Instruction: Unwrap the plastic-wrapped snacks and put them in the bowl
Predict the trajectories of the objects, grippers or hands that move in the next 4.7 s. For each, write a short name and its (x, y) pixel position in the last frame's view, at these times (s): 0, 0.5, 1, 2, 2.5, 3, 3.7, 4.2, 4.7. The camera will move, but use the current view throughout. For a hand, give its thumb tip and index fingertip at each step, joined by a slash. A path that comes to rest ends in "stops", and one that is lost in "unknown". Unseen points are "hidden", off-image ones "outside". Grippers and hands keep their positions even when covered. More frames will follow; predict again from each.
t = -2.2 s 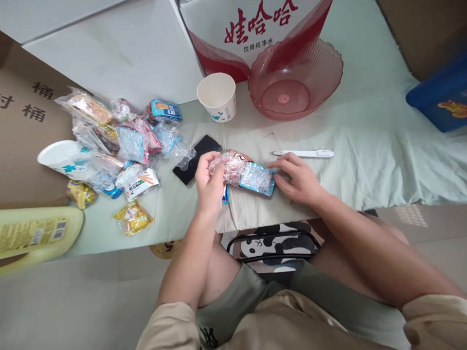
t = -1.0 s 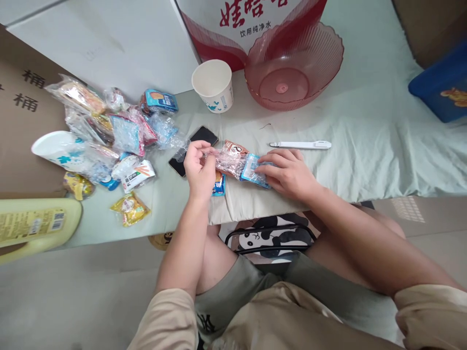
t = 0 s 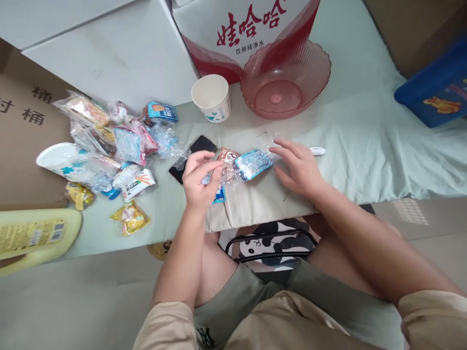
clear plastic wrap: (244, 166) (247, 173) (247, 191) (244, 186) (242, 182) (242, 193) (245, 180) (240, 187) (232, 189)
light blue fish tofu packet: (254, 163) (254, 168) (256, 179) (259, 180) (258, 170) (265, 169) (270, 150) (287, 136) (333, 71)
small dark blue cookie packet: hidden hidden hidden hidden (252, 173) (261, 178) (263, 167) (273, 150) (305, 100)
left hand: (221, 167)/(223, 166) (229, 176)/(231, 177) (235, 185)/(234, 182) (248, 183)/(245, 168) (246, 183)/(243, 162) (231, 194)/(241, 166) (221, 188)/(225, 169) (224, 194)/(220, 188) (212, 193)/(206, 186)
right hand: (276, 166)/(266, 153) (274, 171)/(270, 173) (270, 195)/(272, 197) (262, 191)/(259, 174) (268, 181)/(250, 162) (262, 176)/(257, 167) (275, 160)/(274, 148) (285, 146)/(297, 132) (329, 102)/(354, 67)

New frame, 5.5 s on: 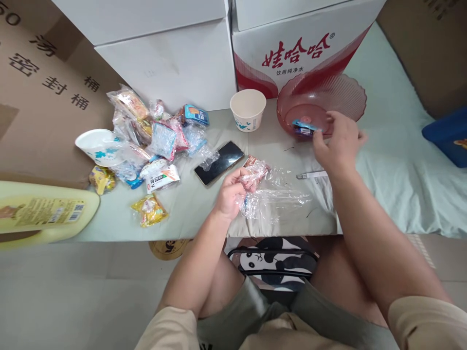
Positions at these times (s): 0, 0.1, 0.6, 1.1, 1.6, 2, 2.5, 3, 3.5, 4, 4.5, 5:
clear plastic wrap: (269, 193) (268, 192) (253, 198) (274, 183) (270, 179) (268, 175) (266, 177) (261, 175) (269, 173) (270, 165) (271, 170) (271, 171)
left hand: (247, 194)/(238, 187) (248, 193)/(239, 186) (229, 186)/(235, 186) (237, 170)/(236, 152) (231, 163)/(226, 160) (236, 167)/(221, 151) (232, 166)/(226, 165) (224, 163)/(218, 160) (228, 164)/(221, 161) (229, 165)/(223, 161) (229, 168)/(226, 162) (227, 168)/(224, 157)
right hand: (318, 132)/(321, 117) (323, 133)/(326, 118) (272, 192)/(270, 161) (299, 168)/(303, 168) (311, 158)/(311, 158) (314, 160)/(313, 147) (311, 166)/(305, 163) (303, 182)/(295, 156) (318, 156)/(320, 149) (307, 167)/(308, 153) (318, 164)/(312, 171) (306, 163)/(307, 142)

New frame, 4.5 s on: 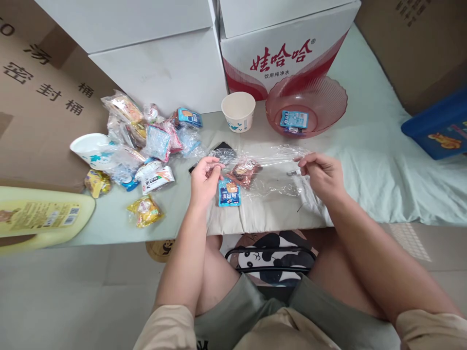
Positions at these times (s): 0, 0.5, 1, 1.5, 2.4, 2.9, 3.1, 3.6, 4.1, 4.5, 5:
clear plastic wrap: (261, 168) (261, 169) (261, 173) (264, 170) (261, 165) (265, 162) (263, 165) (263, 166) (266, 175) (266, 180) (271, 194)
left hand: (221, 167)/(218, 162) (219, 168)/(216, 157) (218, 169)/(218, 160) (220, 170)/(220, 162) (228, 176)/(220, 156) (232, 176)/(228, 164) (223, 167)/(222, 164) (224, 169)/(225, 169) (226, 169)/(226, 173) (229, 172)/(222, 182) (223, 168)/(214, 178)
right hand: (304, 160)/(298, 168) (294, 161)/(294, 141) (300, 167)/(297, 156) (309, 147)/(305, 160) (293, 167)/(289, 157) (294, 166)/(290, 153) (293, 167)/(289, 158) (295, 165)/(295, 166) (298, 166)/(299, 169) (299, 166)/(299, 167) (293, 174)/(285, 178)

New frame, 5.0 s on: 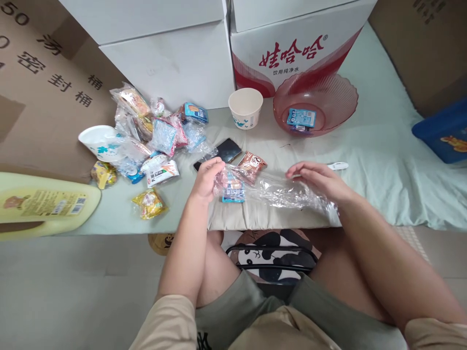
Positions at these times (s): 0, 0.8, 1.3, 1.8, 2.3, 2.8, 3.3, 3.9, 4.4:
clear plastic wrap: (276, 191) (266, 174) (264, 174) (268, 189) (275, 200) (268, 197) (265, 185) (271, 175) (271, 167)
left hand: (228, 163)/(219, 173) (264, 170)/(268, 168) (264, 169)/(257, 163) (255, 177)/(253, 176) (271, 181)/(267, 186) (270, 181)/(266, 190) (259, 166)/(251, 181) (267, 180)/(259, 164) (267, 178)/(264, 166)
right hand: (298, 171)/(290, 175) (267, 174)/(269, 178) (278, 168)/(272, 162) (281, 174)/(281, 177) (276, 172)/(274, 187) (275, 172)/(273, 188) (278, 167)/(275, 184) (282, 164)/(285, 149) (276, 171)/(278, 155)

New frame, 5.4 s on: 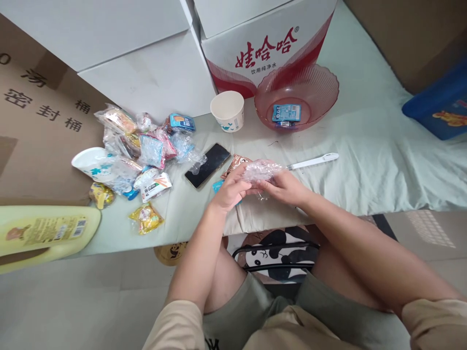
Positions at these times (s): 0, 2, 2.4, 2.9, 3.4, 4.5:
brown snack packet: (236, 165) (236, 165) (242, 167) (250, 157) (304, 93) (301, 108)
left hand: (255, 183)/(257, 168) (241, 85)/(237, 85) (245, 170)/(235, 160) (250, 163)/(245, 151) (298, 92)/(300, 72) (293, 123)/(283, 122)
right hand: (255, 183)/(249, 178) (251, 182)/(240, 184) (247, 224)/(237, 228) (249, 225)/(239, 228) (249, 217)/(240, 218) (244, 213)/(242, 215)

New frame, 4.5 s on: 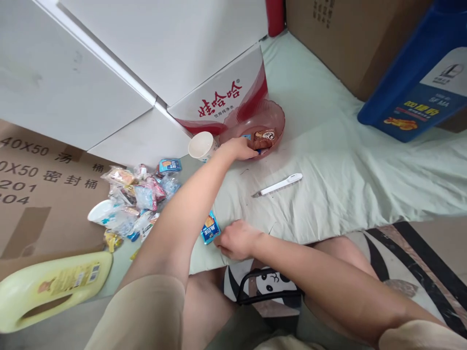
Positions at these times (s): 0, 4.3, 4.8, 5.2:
brown snack packet: (261, 139) (245, 147) stops
white utility knife: (279, 185) (279, 185) (275, 186) (261, 192)
plastic-wrapped blue and pink snack bundle: (145, 198) (231, 198) (218, 190) (227, 201)
left hand: (257, 154)/(250, 153) (222, 206)/(217, 186) (213, 200)/(203, 182) (214, 201)/(226, 191)
right hand: (222, 249)/(223, 248) (242, 341)/(230, 322) (271, 191)/(271, 185) (256, 193)/(254, 195)

